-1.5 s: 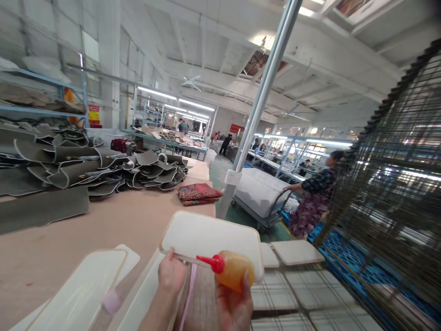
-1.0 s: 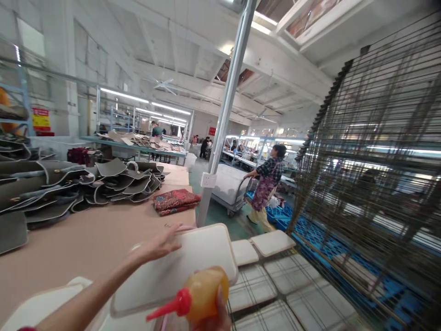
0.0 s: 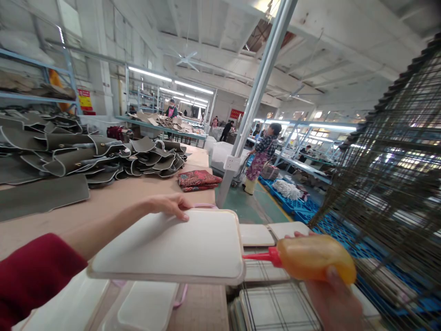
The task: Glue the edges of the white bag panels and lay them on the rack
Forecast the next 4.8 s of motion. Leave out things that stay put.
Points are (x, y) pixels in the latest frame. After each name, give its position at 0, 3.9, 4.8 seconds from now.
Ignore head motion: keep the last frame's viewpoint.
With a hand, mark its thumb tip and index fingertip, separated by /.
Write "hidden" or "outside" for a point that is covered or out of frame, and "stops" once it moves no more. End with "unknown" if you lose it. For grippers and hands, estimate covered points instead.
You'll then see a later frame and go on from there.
glue squeeze bottle with red nozzle: (310, 258) (262, 255) (251, 238)
white rounded bag panel: (172, 246) (202, 230) (205, 237)
left hand: (191, 222)/(188, 223) (205, 206)/(198, 208) (204, 217)/(209, 214)
right hand: (327, 262)/(314, 238) (266, 252)/(263, 235) (253, 239)/(267, 232)

